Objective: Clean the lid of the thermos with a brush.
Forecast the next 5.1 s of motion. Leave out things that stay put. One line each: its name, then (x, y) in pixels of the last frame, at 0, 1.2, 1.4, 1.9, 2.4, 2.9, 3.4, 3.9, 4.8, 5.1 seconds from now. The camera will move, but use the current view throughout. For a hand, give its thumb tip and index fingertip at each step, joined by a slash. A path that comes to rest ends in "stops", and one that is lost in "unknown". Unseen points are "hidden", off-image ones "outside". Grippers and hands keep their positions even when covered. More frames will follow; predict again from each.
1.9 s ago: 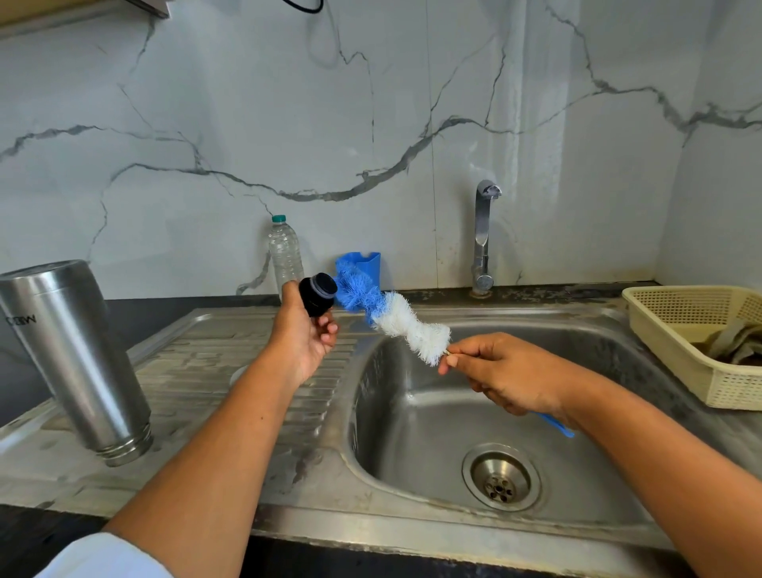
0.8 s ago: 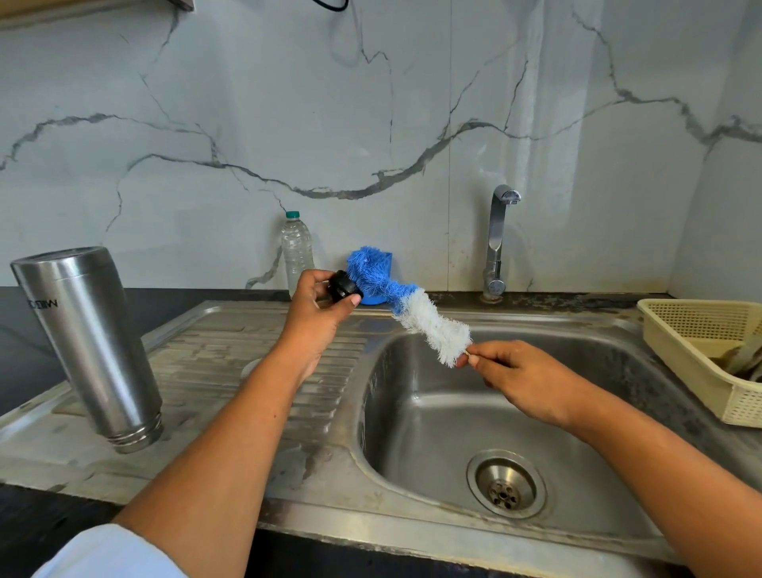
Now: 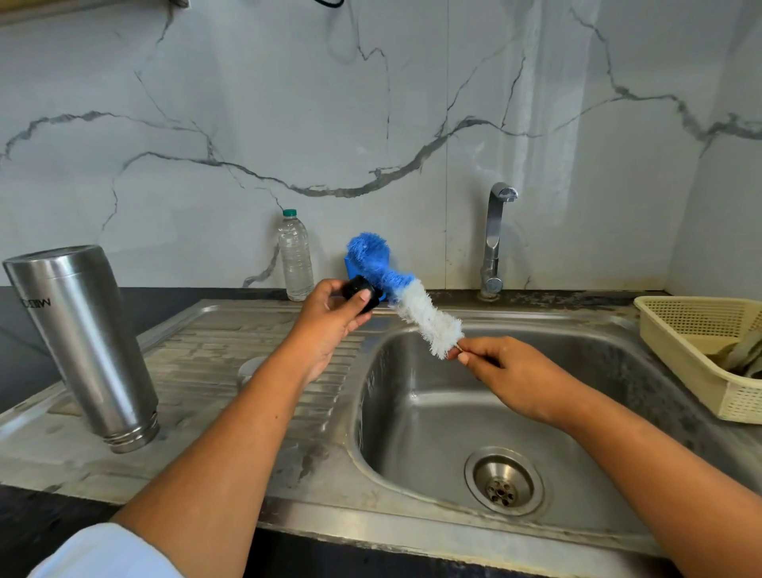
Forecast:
black thermos lid: (361, 292) (332, 282) (336, 276) (330, 278) (333, 279) (353, 285) (353, 296) (333, 298) (347, 298) (333, 293)
left hand: (366, 297)/(357, 291) (327, 275)/(339, 279) (337, 282)/(339, 278) (350, 294)/(319, 271) (349, 301)/(325, 269) (350, 291)/(352, 283) (340, 290)/(362, 297) (328, 285)/(345, 310) (337, 283)/(356, 300) (324, 279)/(341, 294)
right hand: (459, 354)/(437, 353) (458, 346)/(445, 374) (468, 343)/(455, 374) (469, 348)/(457, 376) (475, 351)/(461, 377) (478, 350)/(463, 374) (471, 355)/(454, 377) (464, 358)/(449, 379) (461, 352)/(444, 372) (455, 355)/(440, 376)

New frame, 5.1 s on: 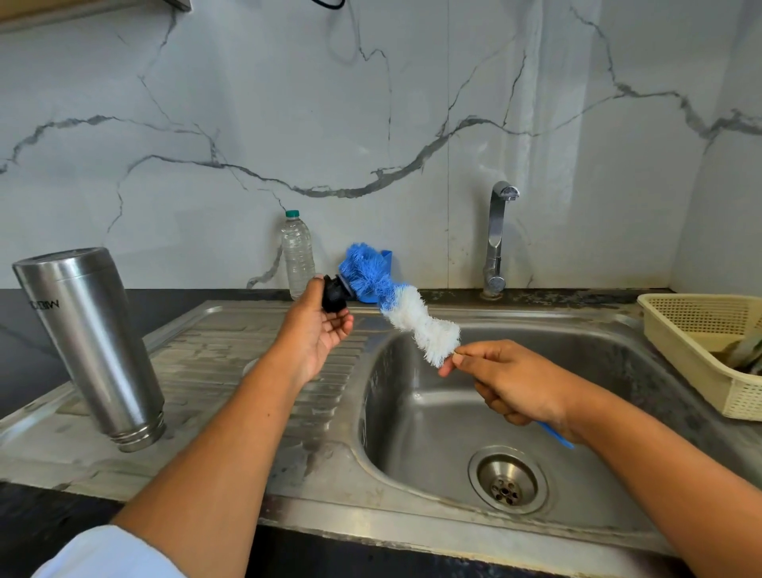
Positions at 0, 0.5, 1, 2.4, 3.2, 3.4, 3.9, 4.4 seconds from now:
black thermos lid: (336, 293) (354, 294) (354, 292) (351, 303) (346, 289) (355, 293) (348, 285) (355, 280)
blue and white bottle brush: (424, 325) (426, 323) (430, 322) (433, 321) (437, 320) (438, 317) (437, 311) (423, 312)
left hand: (327, 279)/(344, 294) (353, 285)/(344, 292) (368, 308)/(342, 287) (339, 284)/(357, 310) (356, 295)/(334, 288) (357, 288)/(354, 286) (352, 280)/(354, 285) (353, 277)/(362, 279)
right hand: (458, 353)/(442, 375) (455, 353)/(442, 374) (461, 355)/(443, 374) (465, 355)/(448, 377) (472, 347)/(456, 369) (472, 346)/(456, 368) (470, 339)/(455, 361) (452, 344)/(437, 366)

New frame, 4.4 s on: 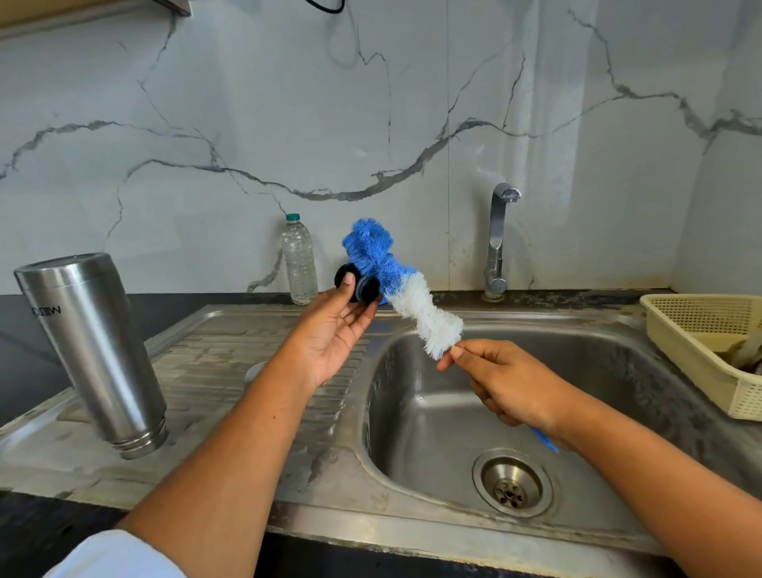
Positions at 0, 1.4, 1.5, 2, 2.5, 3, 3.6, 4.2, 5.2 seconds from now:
black thermos lid: (357, 284) (353, 290) (349, 296) (350, 286) (347, 284) (362, 300) (351, 287) (361, 293) (350, 291)
left hand: (355, 280)/(364, 282) (354, 286)/(354, 289) (350, 286)/(350, 289) (347, 279)/(354, 283) (349, 279)/(353, 278) (360, 291)/(367, 293) (341, 288)/(353, 286) (355, 288)/(355, 289) (347, 279)/(353, 287)

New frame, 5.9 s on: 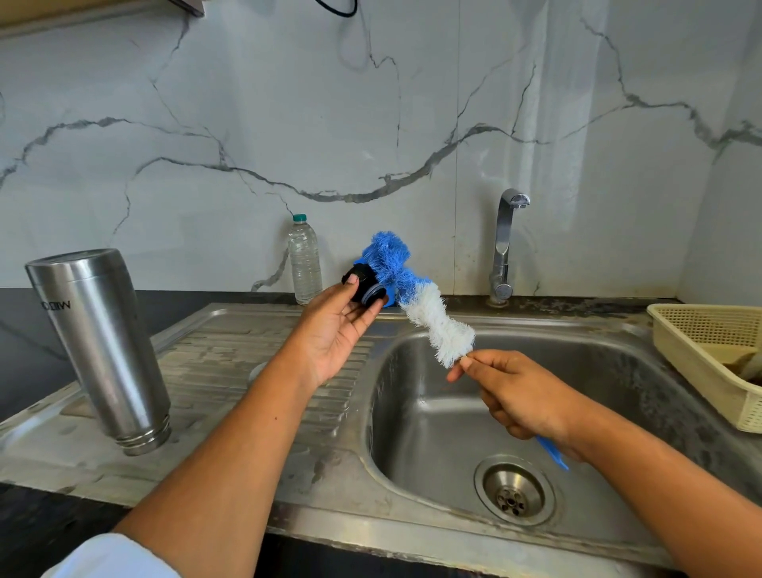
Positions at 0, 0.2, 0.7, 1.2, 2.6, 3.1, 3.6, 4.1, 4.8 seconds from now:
black thermos lid: (363, 285) (376, 292) (358, 289) (371, 304) (351, 289) (376, 310) (354, 289) (361, 294) (355, 292)
left hand: (358, 281)/(368, 281) (365, 286)/(377, 288) (352, 282)/(360, 283) (364, 294)/(368, 297) (351, 282)/(360, 283) (375, 304)/(376, 302) (357, 281)/(356, 288) (351, 287)/(365, 289) (350, 278)/(360, 284)

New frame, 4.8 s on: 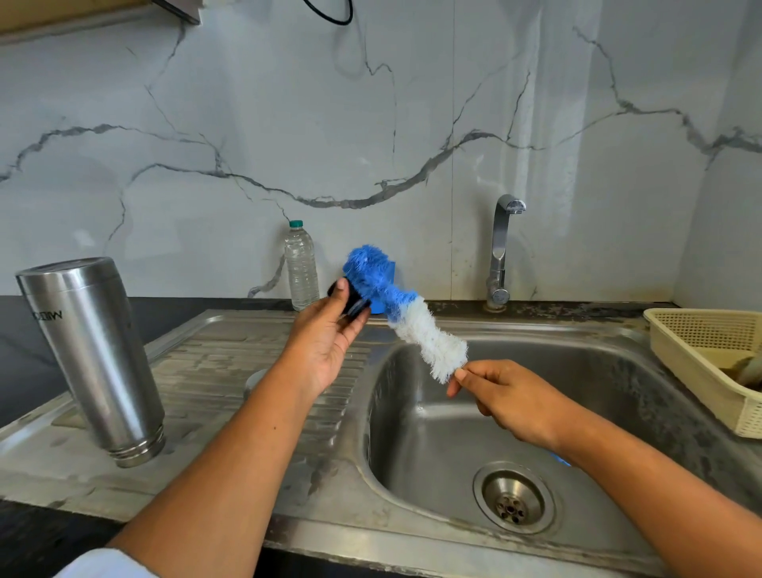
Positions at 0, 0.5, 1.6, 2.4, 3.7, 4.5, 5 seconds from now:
left hand: (346, 284)/(356, 290) (354, 291)/(367, 300) (343, 294)/(343, 296) (348, 287)/(359, 288) (342, 286)/(351, 287) (345, 288)/(349, 287) (370, 306)/(365, 293)

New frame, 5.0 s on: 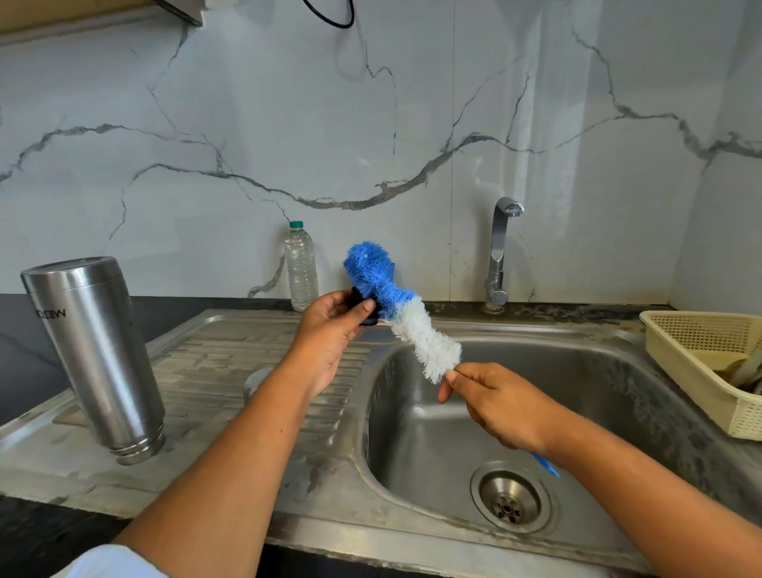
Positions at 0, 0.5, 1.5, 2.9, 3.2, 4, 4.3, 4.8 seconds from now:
black thermos lid: (363, 306) (353, 292) (334, 288) (359, 289) (354, 299) (347, 292) (347, 294) (364, 306)
blue and white bottle brush: (425, 337) (436, 321) (424, 335) (426, 330) (423, 334) (428, 337) (432, 340) (438, 340)
left hand: (370, 307)/(364, 294) (343, 282)/(353, 288) (346, 297)/(330, 278) (351, 293)/(356, 283) (357, 305)/(351, 298) (354, 302)/(344, 283) (357, 309)/(346, 285) (371, 325)/(363, 293)
right hand: (448, 369)/(442, 403) (468, 359)/(468, 377) (457, 367)/(450, 390) (455, 372)/(444, 386) (454, 378)/(442, 395) (463, 374)/(454, 397) (468, 375)/(459, 399) (470, 376)/(462, 398)

